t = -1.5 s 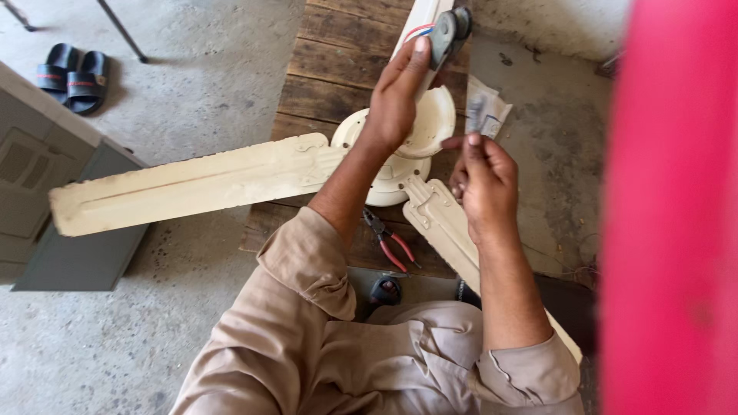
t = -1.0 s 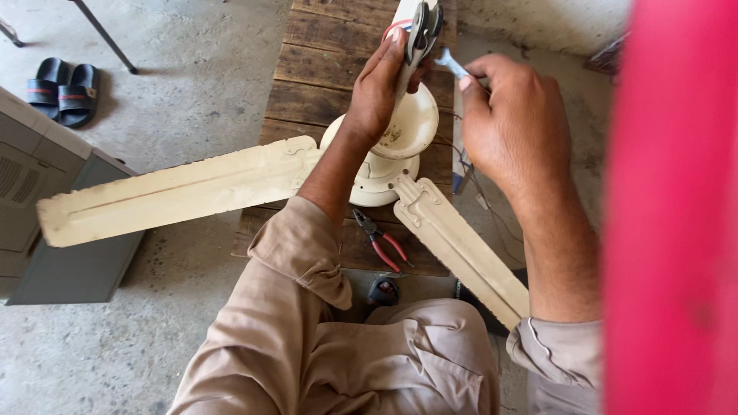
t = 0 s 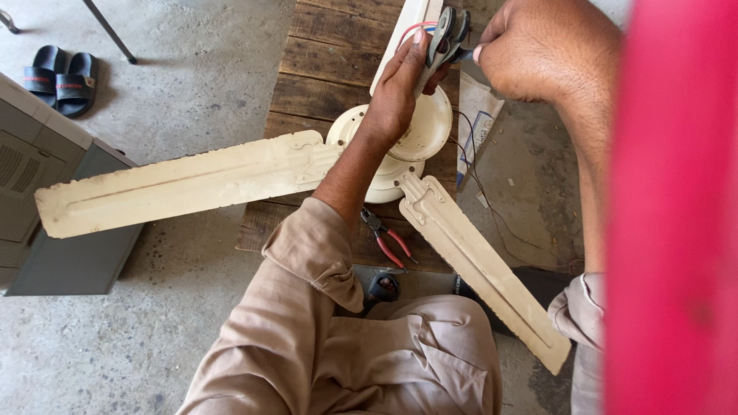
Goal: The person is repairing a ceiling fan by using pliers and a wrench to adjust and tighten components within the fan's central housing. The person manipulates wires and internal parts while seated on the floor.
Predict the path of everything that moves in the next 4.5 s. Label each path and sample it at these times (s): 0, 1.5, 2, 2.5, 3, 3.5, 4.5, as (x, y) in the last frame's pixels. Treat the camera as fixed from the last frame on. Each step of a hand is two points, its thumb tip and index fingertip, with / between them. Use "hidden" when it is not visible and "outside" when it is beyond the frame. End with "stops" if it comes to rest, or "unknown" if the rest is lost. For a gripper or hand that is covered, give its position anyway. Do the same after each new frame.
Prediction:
cream three-blade ceiling fan: (389, 150) (383, 148) (384, 152) (385, 152) (377, 161) stops
small steel wrench: (472, 55) hidden (453, 95) (453, 89) (431, 82) (438, 78) (438, 74)
red-handled pliers: (384, 234) (384, 234) (384, 234) (384, 234) (376, 238) (389, 268) (403, 233)
left hand: (419, 41)/(444, 49) (432, 46)/(455, 68) (421, 36)/(448, 63) (422, 16)/(427, 46) (403, 236)/(365, 234) (398, 233)/(373, 227) (412, 254)/(399, 254)
right hand: (488, 61)/(484, 52) (473, 97)/(521, 41) (442, 115)/(458, 103) (448, 104)/(455, 97) (427, 88)/(440, 84) (436, 90)/(444, 89) (438, 84)/(443, 81)

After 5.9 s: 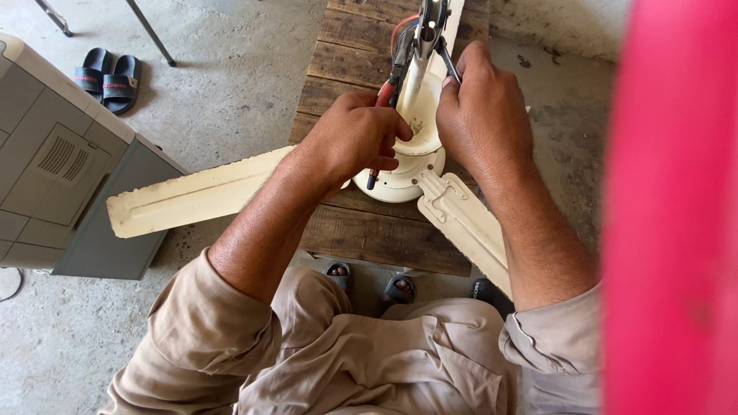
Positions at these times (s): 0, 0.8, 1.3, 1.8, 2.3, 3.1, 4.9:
small steel wrench: (451, 69) (448, 68) (447, 69) (465, 70) (479, 39) (468, 33) (477, 26)
red-handled pliers: (387, 95) (411, 100) (415, 99) (422, 100) (420, 98) (421, 105) (400, 106)
left hand: (398, 150)/(404, 134) (417, 134)/(408, 147) (431, 138)/(419, 142) (437, 130)/(427, 136) (436, 127)/(426, 135) (439, 135)/(424, 143) (402, 140)/(410, 134)
right hand: (452, 81)/(461, 73) (452, 89)/(461, 75) (450, 87)/(459, 74) (468, 86)/(474, 87) (503, 39)/(495, 34) (495, 22)/(488, 28) outside

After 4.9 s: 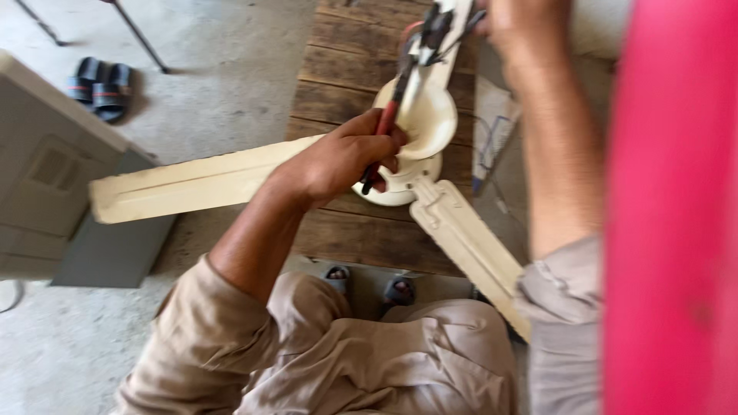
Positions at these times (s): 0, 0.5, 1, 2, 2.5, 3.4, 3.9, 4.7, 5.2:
small steel wrench: (467, 29) (506, 19) (516, 20) (506, 26) (515, 27) (511, 35) (510, 41) (513, 37) (511, 34)
red-handled pliers: (390, 113) (390, 87) (396, 92) (394, 84) (401, 83) (400, 89) (396, 92) (404, 85) (402, 87)
left hand: (394, 146)/(402, 138) (389, 124)/(407, 124) (390, 118)/(407, 121) (392, 113)/(404, 108) (395, 115)/(411, 109) (384, 107)/(402, 116) (396, 112)/(401, 114) (398, 114)/(409, 104) (396, 116)/(407, 105)
right hand: outside outside outside outside outside/(537, 0) outside/(534, 4) outside/(533, 9) stops

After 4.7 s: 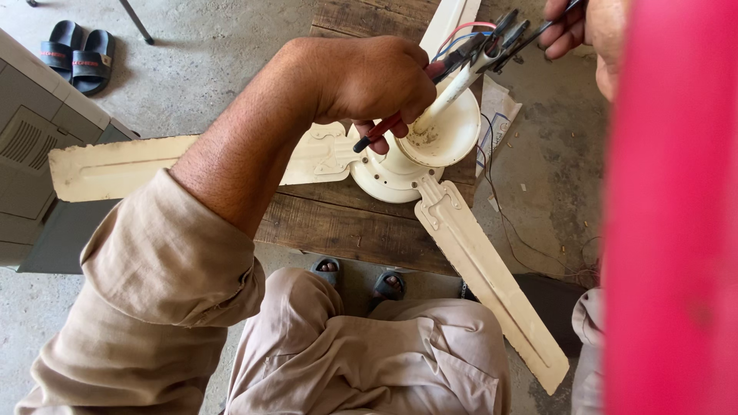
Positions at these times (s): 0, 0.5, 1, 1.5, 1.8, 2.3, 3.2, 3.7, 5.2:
small steel wrench: (535, 35) (533, 31) (527, 39) (508, 57) (498, 56) (485, 73) (522, 16) hidden (427, 99)
red-handled pliers: (424, 78) (421, 80) (422, 76) (425, 76) (426, 78) (425, 75) (427, 76) (419, 74) (360, 134)
left hand: (417, 108)/(426, 98) (414, 111)/(424, 99) (414, 108)/(422, 96) (416, 108)/(422, 97) (418, 107)/(423, 106) (415, 110)/(423, 105) (416, 116)/(417, 109) (421, 101)/(418, 103) (361, 166)/(371, 167)
right hand: outside/(561, 8) outside/(556, 9) outside/(531, 40) (547, 20)/(522, 39) (550, 12)/(524, 33) (489, 80)/(483, 101) (469, 6)/(488, 26) (474, 19)/(486, 17) (414, 79)/(426, 95)

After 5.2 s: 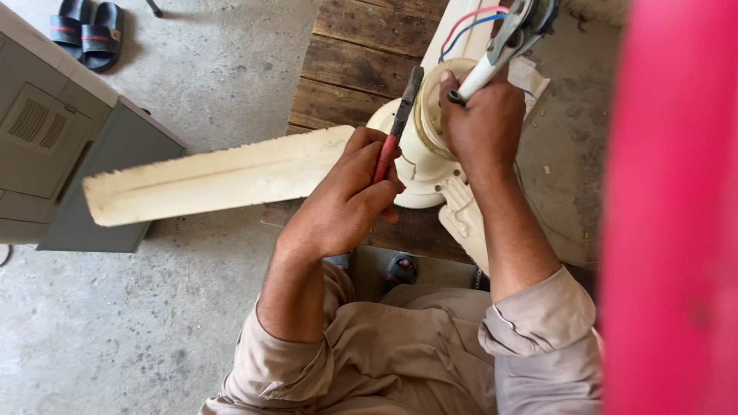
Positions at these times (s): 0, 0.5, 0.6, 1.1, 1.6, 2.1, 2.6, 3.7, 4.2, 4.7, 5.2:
cream three-blade ceiling fan: (420, 154) (423, 156) (424, 152) (430, 146) (435, 155) (436, 156) (448, 154) (444, 154) (497, 145) (497, 148) (491, 151)
small steel wrench: (458, 98) (455, 114) (459, 112) (460, 130) (452, 135) (452, 138) (455, 139) (435, 140) (518, 142) (581, 46) (541, 59)
red-handled pliers: (390, 145) (389, 140) (396, 140) (432, 149) (442, 150) (456, 150) (466, 141) (477, 133) (470, 135) (468, 139) (465, 141)
left hand: (391, 180)/(400, 177) (389, 176)/(402, 166) (387, 182)/(408, 166) (419, 208)/(448, 182) (439, 200)/(461, 163) (455, 202)/(456, 200) (475, 185)/(482, 159) (485, 186)/(486, 176) (476, 174)/(477, 170) (477, 179)/(479, 176) (472, 177)/(476, 173)
right hand: (445, 76)/(457, 93) (443, 89)/(452, 112) (445, 91)/(453, 113) (437, 110)/(455, 98) (445, 130)/(458, 109) (440, 135)/(456, 106) (433, 135)/(460, 105) (431, 142)/(460, 104) (509, 126)/(491, 120) outside/(588, 25) outside/(559, 35)

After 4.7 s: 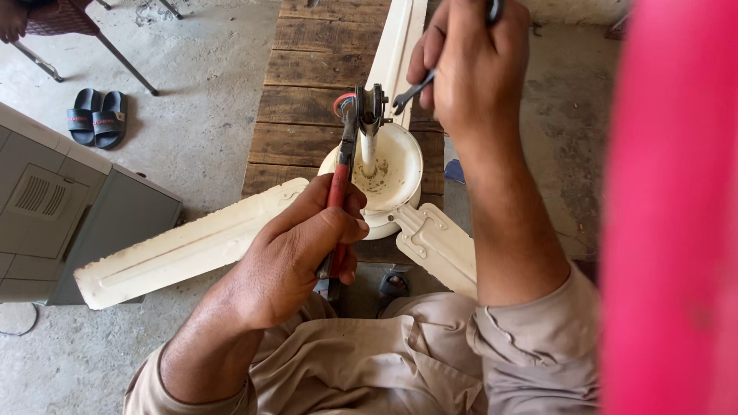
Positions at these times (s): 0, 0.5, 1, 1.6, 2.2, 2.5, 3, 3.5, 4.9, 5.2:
cream three-blade ceiling fan: (371, 184) (370, 187) (366, 185) (360, 187) (364, 192) (360, 189) (352, 190) (335, 190) (344, 187) (343, 187)
small steel wrench: (424, 81) (403, 95) (393, 102) (415, 26) (428, 30) (395, 128) (393, 117) (404, 123) (419, 121) (414, 119)
red-handled pliers: (341, 181) (341, 183) (342, 181) (344, 190) (361, 195) (346, 190) (334, 196) (335, 188) (359, 196) (365, 197)
left hand: (351, 218)/(367, 211) (346, 216)/(365, 207) (351, 223)/(365, 213) (356, 228)/(365, 224) (369, 233)/(378, 235) (353, 217)/(365, 213) (334, 238)/(359, 219) (335, 226)/(361, 225) (352, 260)/(352, 234) (369, 225)/(360, 202)
right hand: outside/(432, 60) outside/(414, 71) outside/(390, 44) (390, 6)/(402, 66) outside/(411, 48) (450, 12)/(421, 85) (452, 6)/(428, 79) (460, 4)/(455, 82) (473, 26)/(464, 84) (464, 13)/(453, 76)

